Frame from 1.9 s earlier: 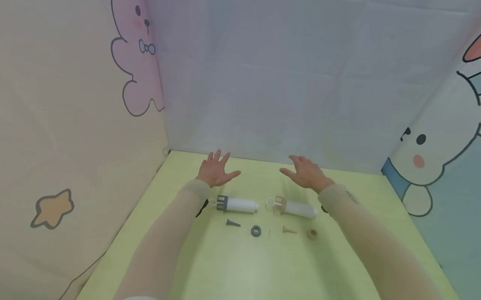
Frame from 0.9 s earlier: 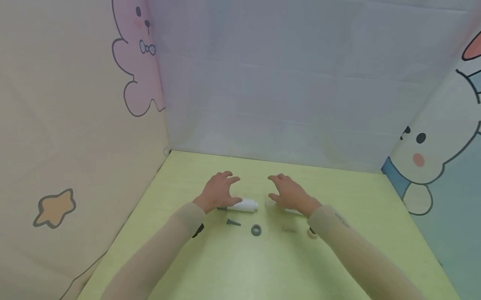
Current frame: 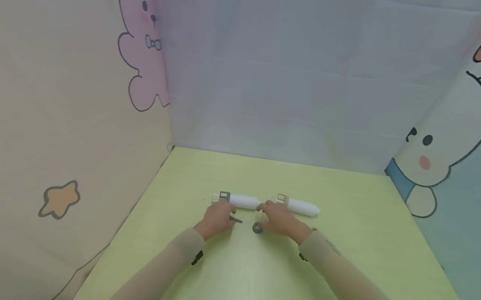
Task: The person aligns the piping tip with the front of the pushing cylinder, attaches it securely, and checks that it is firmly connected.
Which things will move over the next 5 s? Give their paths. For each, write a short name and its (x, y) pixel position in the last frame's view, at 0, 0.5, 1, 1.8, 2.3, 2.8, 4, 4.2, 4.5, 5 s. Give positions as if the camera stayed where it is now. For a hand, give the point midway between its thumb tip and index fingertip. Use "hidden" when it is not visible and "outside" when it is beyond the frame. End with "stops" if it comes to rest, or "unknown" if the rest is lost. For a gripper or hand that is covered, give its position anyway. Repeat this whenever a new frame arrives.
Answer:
gray piping tip: (235, 219) (235, 221) (240, 221) (251, 215) (256, 216) (259, 218) (266, 216) (268, 216) (271, 216) (272, 217)
gray coupler ring: (257, 228) (257, 226) (259, 223) (264, 216) (262, 216) (264, 218) (267, 215) stops
left hand: (232, 219) (231, 221) (235, 221) (247, 216) (252, 216) (255, 218) (262, 215) stops

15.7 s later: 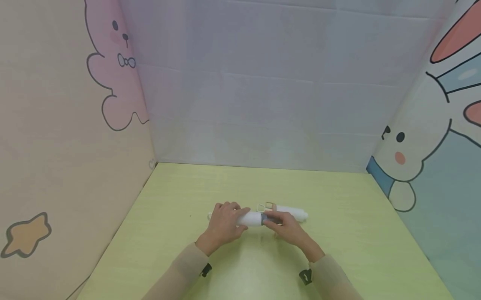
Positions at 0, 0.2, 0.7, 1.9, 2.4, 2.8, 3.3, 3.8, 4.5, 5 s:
white piping cylinder with gray handle: (242, 218) (242, 218) hidden (242, 218) (242, 219) (242, 218) (242, 219) (241, 219) (236, 218) (230, 219)
gray piping tip: (271, 219) (272, 219) (272, 220) (271, 219) (272, 220) (272, 219) (271, 219) (270, 220) (265, 219) (258, 220)
gray coupler ring: (265, 218) (264, 219) (264, 220) (264, 219) (265, 220) (265, 219) (264, 219) (264, 219) (258, 219) (251, 220)
right hand: (262, 218) (262, 218) (263, 220) (263, 217) (262, 219) (262, 221) (262, 221) (260, 219) (254, 219) (248, 221)

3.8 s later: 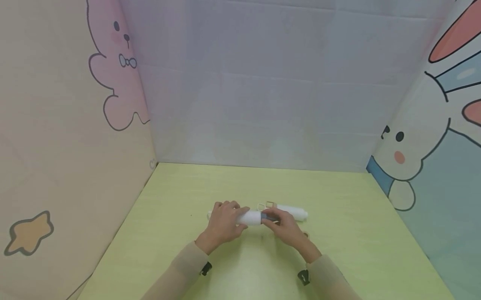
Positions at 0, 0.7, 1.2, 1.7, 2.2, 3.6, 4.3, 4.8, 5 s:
white piping cylinder with gray handle: (241, 217) (237, 217) (231, 218) (225, 220) (221, 221) stops
gray piping tip: (271, 218) (265, 217) (258, 219) (252, 220) (247, 221) stops
gray coupler ring: (264, 217) (258, 218) (251, 219) (245, 220) (241, 221) stops
left hand: (246, 218) (242, 219) (235, 219) (229, 220) (225, 221) (223, 222) (225, 221) (240, 221) (250, 223)
right hand: (260, 217) (255, 218) (248, 219) (243, 221) (239, 221) (239, 223) (241, 223) (252, 220) (261, 219)

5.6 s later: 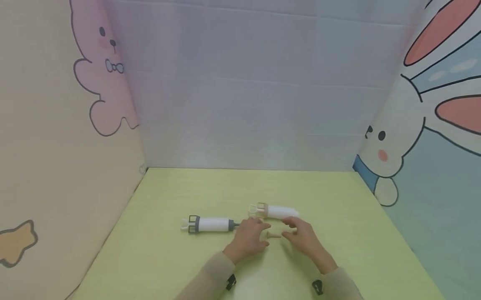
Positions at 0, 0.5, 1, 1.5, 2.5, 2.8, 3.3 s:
beige piping tip: (274, 236) (274, 236) (273, 237) (272, 236) (271, 226) stops
beige coupler ring: (294, 236) (294, 236) (295, 236) (294, 235) (290, 229) (286, 229) (277, 231)
right hand: (281, 227) (292, 236) (292, 237) (291, 234) (287, 230) (283, 229) (274, 232)

